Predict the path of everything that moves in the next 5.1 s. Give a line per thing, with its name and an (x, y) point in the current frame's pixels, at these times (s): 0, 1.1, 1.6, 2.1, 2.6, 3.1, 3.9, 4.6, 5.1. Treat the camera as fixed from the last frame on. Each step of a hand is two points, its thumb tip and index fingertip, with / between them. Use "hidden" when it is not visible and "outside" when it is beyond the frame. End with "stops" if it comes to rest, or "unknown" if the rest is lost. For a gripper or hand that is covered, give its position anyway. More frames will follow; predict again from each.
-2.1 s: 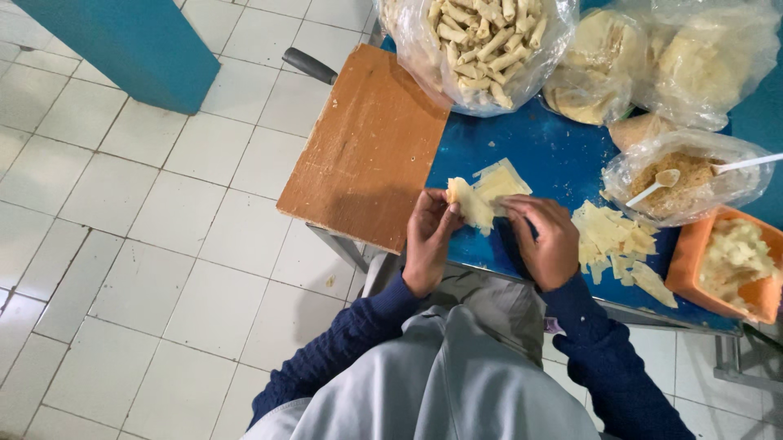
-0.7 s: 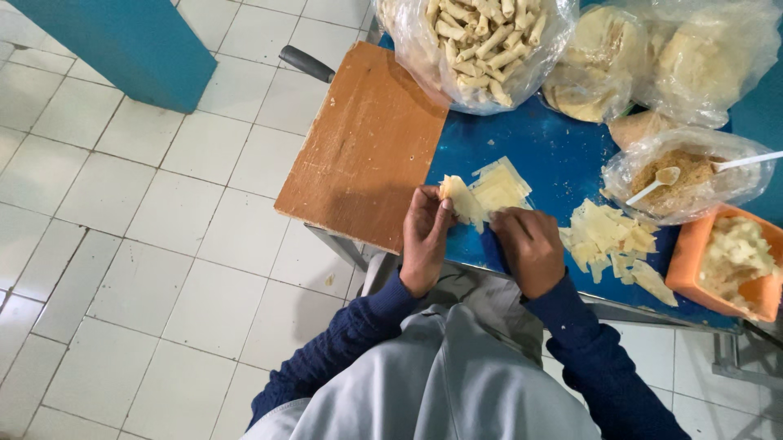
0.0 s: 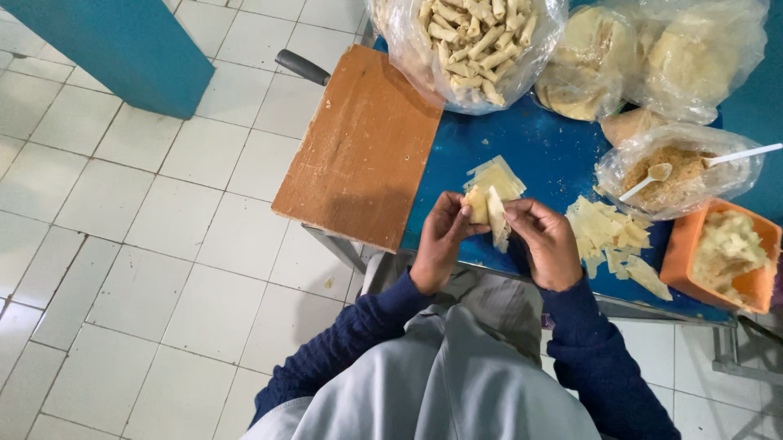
folded bunch of pale pastry wrappers: (476, 205) (460, 203) (460, 199) (475, 206) (463, 191) (469, 192) (487, 214) (460, 210) (462, 206)
thin pale pastry wrapper: (498, 219) (526, 189) (500, 203) hidden hidden hidden hidden hidden hidden
left hand: (469, 204)/(470, 205) (457, 207)/(449, 202) (446, 196)/(448, 197) (460, 203)/(466, 208) (437, 193)/(447, 195) (451, 196)/(453, 198) (484, 220)/(481, 221) (474, 211)/(461, 204) (468, 207)/(463, 199)
right hand: (509, 212)/(503, 208) (551, 193)/(548, 184) (506, 235)/(493, 217) (506, 212)/(508, 206) (519, 210)/(522, 206) (497, 239)/(501, 218) (523, 219)/(516, 219) (520, 215)/(510, 197) (499, 222)/(486, 212)

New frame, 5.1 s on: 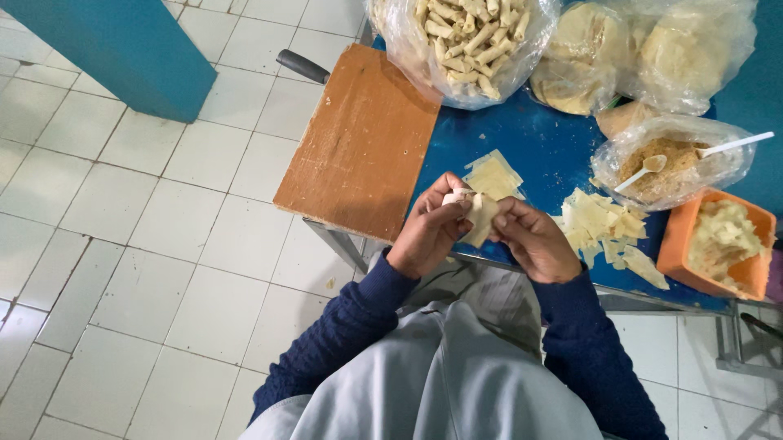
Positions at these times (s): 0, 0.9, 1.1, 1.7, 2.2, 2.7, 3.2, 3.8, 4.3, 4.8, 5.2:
folded bunch of pale pastry wrappers: (460, 200) (425, 184) (434, 189) (550, 220) hidden hidden hidden hidden hidden hidden hidden
thin pale pastry wrapper: (481, 220) (478, 219) (480, 219) (489, 222) (497, 225) stops
left hand: (467, 202)/(461, 194) (429, 183)/(426, 173) (437, 186)/(438, 185) (515, 238)/(518, 199) (481, 255)/(485, 228) (480, 254)/(487, 228) (463, 251)/(476, 219) (482, 255)/(481, 222) (481, 316)/(494, 298) (605, 427)/(648, 409) (481, 257)/(486, 236)
right hand: (498, 218)/(485, 208) (505, 229)/(499, 220) (497, 243)/(489, 230) (561, 230)/(562, 211) (657, 281)/(692, 278) (656, 280)/(687, 283) (529, 237)/(505, 209) (542, 225)/(503, 206) (547, 236)/(537, 196) (515, 230)/(518, 193) (556, 210)/(560, 179)

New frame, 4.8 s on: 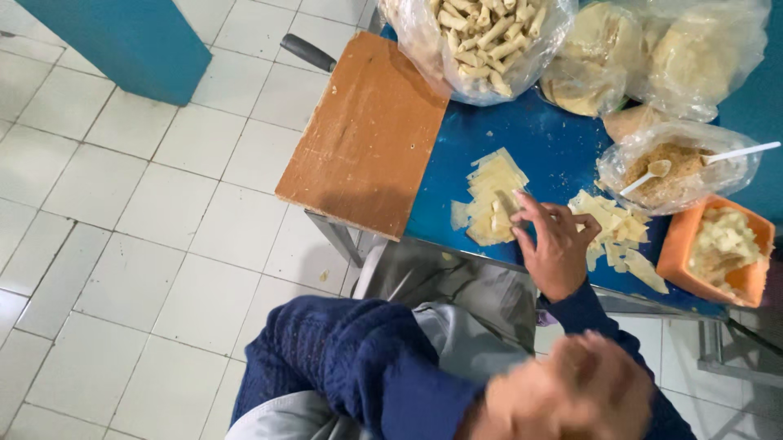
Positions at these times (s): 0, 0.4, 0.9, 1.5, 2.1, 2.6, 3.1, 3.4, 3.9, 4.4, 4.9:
left hand: (607, 429)/(651, 413) (481, 255)/(487, 235) (487, 250)/(485, 224) (494, 253)/(481, 233) (500, 256)/(487, 225) (496, 251)/(486, 216) (493, 239)/(487, 203) (490, 229)/(485, 191) (486, 225)/(486, 199) (489, 221)/(486, 202) (492, 222)/(484, 206)
right hand: (515, 229)/(520, 193) (557, 211)/(564, 180) (526, 235)/(493, 207) (537, 221)/(498, 192) (539, 210)/(502, 178) (533, 213)/(494, 179) (497, 354)/(450, 313) (545, 210)/(501, 190) (539, 179)/(486, 161) (528, 164)/(491, 144) (532, 168)/(485, 150)

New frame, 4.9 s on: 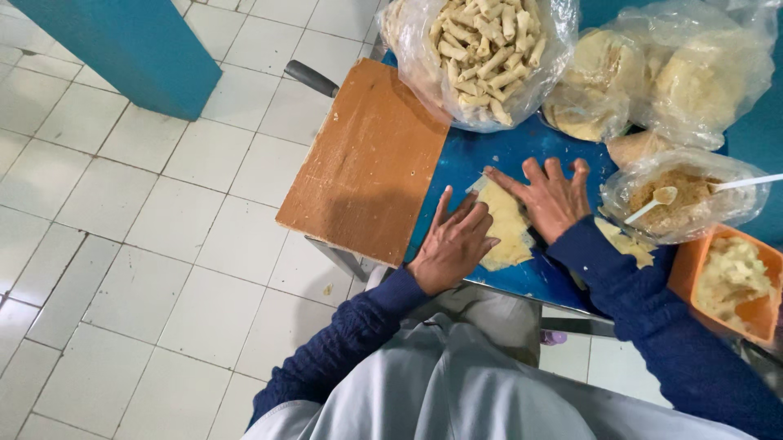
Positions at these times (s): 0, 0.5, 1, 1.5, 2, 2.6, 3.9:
small white plastic spoon: (652, 204) (652, 204) (652, 204) (658, 202) (663, 200) (658, 218) (525, 256)
left hand: (495, 243)/(487, 227) (492, 243)/(488, 220) (486, 240)/(487, 216) (486, 240)/(485, 214) (484, 256)/(468, 238) (479, 256)/(467, 246) (484, 244)/(481, 234)
right hand: (536, 188)/(489, 169) (524, 186)/(485, 168) (547, 204)/(513, 180) (624, 206)/(624, 197) (669, 232)/(670, 220) (685, 251)/(682, 241) (583, 275)/(566, 262)

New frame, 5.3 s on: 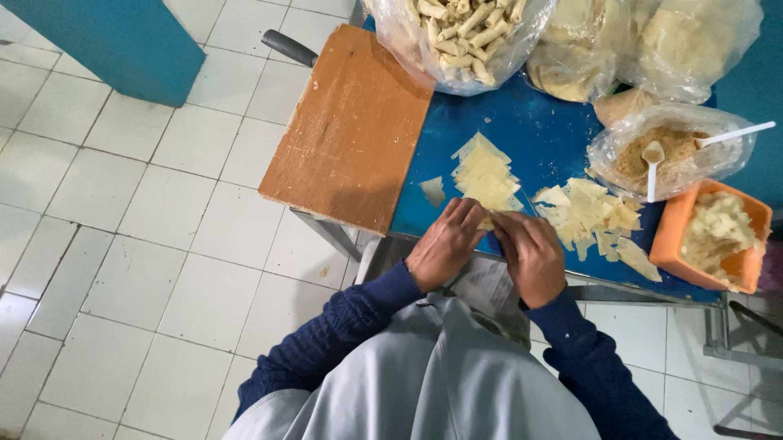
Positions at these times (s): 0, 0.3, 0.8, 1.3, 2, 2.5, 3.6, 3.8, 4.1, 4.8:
left hand: (485, 236)/(484, 215) (481, 227)/(483, 218) (476, 222)/(479, 215) (480, 211)/(481, 211) (475, 226)/(484, 209) (482, 244)/(488, 217) (475, 240)/(489, 218) (466, 245)/(485, 221) (434, 222)/(439, 185) (472, 217)/(463, 204)
right hand: (499, 231)/(498, 214) (502, 217)/(498, 210) (495, 221)/(495, 213) (497, 218)/(498, 212) (502, 230)/(499, 207) (519, 197)/(496, 159) (666, 151)/(674, 151) (647, 179)/(669, 175) (661, 189)/(661, 185) (645, 170)/(643, 164)

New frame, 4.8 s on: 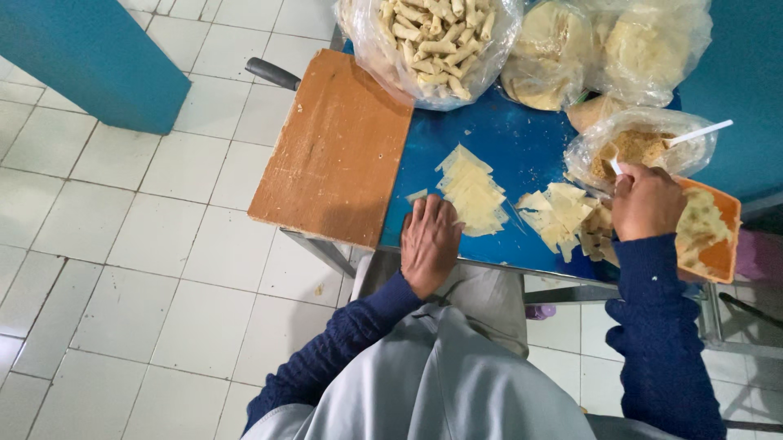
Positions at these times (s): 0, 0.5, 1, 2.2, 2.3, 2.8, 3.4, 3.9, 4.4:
small white plastic spoon: (615, 166) (586, 198) (500, 224) (626, 154) (611, 177) stops
left hand: (461, 226)/(451, 214) (456, 223)/(452, 216) (460, 214)/(458, 205) (468, 232)/(469, 214) stops
right hand: (623, 171)/(620, 166) (609, 224)/(604, 209) (527, 240)/(514, 225) (630, 180)/(631, 169) (580, 206)/(578, 199) (486, 240)/(493, 219) (486, 221)/(483, 213) stops

